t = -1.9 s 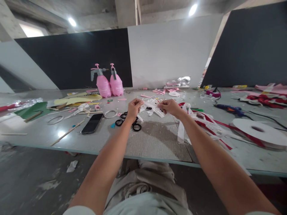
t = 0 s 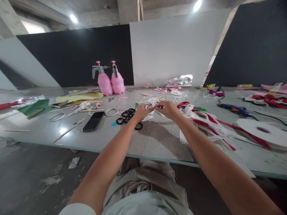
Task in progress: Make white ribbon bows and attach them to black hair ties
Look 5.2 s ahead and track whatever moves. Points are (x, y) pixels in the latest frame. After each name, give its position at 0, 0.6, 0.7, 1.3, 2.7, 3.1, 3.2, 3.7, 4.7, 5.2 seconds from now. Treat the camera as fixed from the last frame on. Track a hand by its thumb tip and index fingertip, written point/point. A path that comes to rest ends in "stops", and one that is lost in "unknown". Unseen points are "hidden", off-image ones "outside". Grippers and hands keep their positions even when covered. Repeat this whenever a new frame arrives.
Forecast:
left hand: (155, 108)/(153, 110) (155, 110)/(154, 110) (155, 110)/(154, 111) (155, 110)/(154, 110) (155, 108)/(153, 108) (154, 107)/(151, 111) (154, 107)/(151, 111) (155, 108)/(152, 112) (154, 106)/(150, 110) (149, 101)/(154, 108)
right hand: (157, 108)/(155, 108) (158, 110)/(156, 110) (158, 111)/(156, 111) (165, 105)/(165, 106) (155, 107)/(155, 107) (156, 106)/(155, 107) (156, 106)/(155, 107) (157, 110)/(156, 109) (154, 107)/(154, 108) (160, 105)/(158, 104)

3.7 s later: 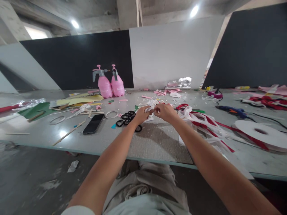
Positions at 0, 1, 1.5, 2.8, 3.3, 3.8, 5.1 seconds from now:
left hand: (154, 110)/(151, 114) (153, 108)/(149, 113) (148, 103)/(153, 110) (152, 109)/(152, 110) (151, 109)/(151, 108) (152, 108)/(151, 111) (148, 105)/(146, 110)
right hand: (156, 112)/(155, 112) (153, 109)/(154, 110) (159, 107)/(157, 106) (154, 110)/(155, 114) (155, 111)/(155, 115) stops

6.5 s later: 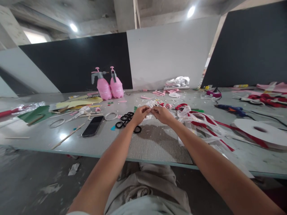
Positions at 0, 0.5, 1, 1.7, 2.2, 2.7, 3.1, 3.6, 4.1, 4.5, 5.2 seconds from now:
left hand: (151, 110)/(151, 111) (150, 110)/(150, 110) (149, 115)/(151, 114) (150, 112)/(149, 112) (144, 105)/(146, 106) (150, 110)/(149, 112) (151, 110)/(150, 113) (150, 110)/(150, 109) (152, 110)/(152, 111) stops
right hand: (152, 111)/(153, 115) (153, 111)/(153, 114) (152, 115)/(152, 117) (151, 113)/(151, 114) (154, 108)/(153, 110) (152, 110)/(152, 112) (155, 108)/(153, 106) (153, 109)/(151, 109) stops

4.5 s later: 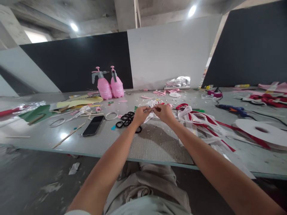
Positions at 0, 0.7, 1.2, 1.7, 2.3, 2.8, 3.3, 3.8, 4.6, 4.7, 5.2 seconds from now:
left hand: (152, 110)/(153, 110) (152, 110)/(154, 110) (149, 107)/(150, 108) (151, 108)/(152, 108) (152, 109)/(153, 110) (153, 109)/(154, 110) (153, 109)/(150, 114) (151, 108)/(146, 114) (149, 106)/(145, 113) (147, 104)/(148, 112) (153, 110)/(151, 113)
right hand: (154, 110)/(153, 111) (154, 110)/(153, 110) (169, 103)/(166, 105) (154, 108)/(153, 109) (156, 108)/(154, 108) (154, 108)/(152, 108) (154, 106)/(160, 112) (152, 112)/(157, 116) (152, 112)/(158, 115) (153, 110)/(156, 112) (158, 108)/(152, 106)

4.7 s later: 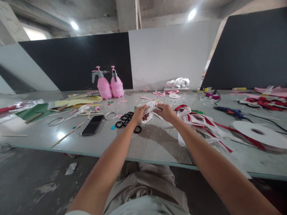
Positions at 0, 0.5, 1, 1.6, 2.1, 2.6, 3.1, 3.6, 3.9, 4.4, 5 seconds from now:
left hand: (147, 105)/(148, 113) (153, 111)/(151, 113) (153, 110)/(153, 112) (154, 113)/(154, 114) stops
right hand: (153, 111)/(156, 112) (158, 109)/(152, 106) (154, 110)/(153, 111) (156, 113)/(156, 115) (156, 114)/(156, 116) (154, 113)/(155, 114) (155, 113)/(154, 115) (156, 114)/(156, 116) (156, 110)/(154, 109) (155, 111)/(153, 112) (155, 113)/(153, 112)

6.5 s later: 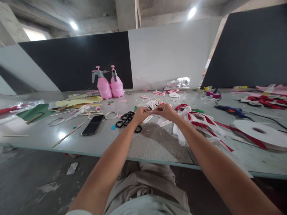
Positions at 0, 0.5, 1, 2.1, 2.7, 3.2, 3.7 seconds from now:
right hand: (152, 112)/(154, 114) (153, 112)/(156, 113) (155, 117)/(157, 116) (154, 110)/(155, 113) (154, 111)/(157, 114) (157, 107)/(159, 111) (151, 112)/(154, 114)

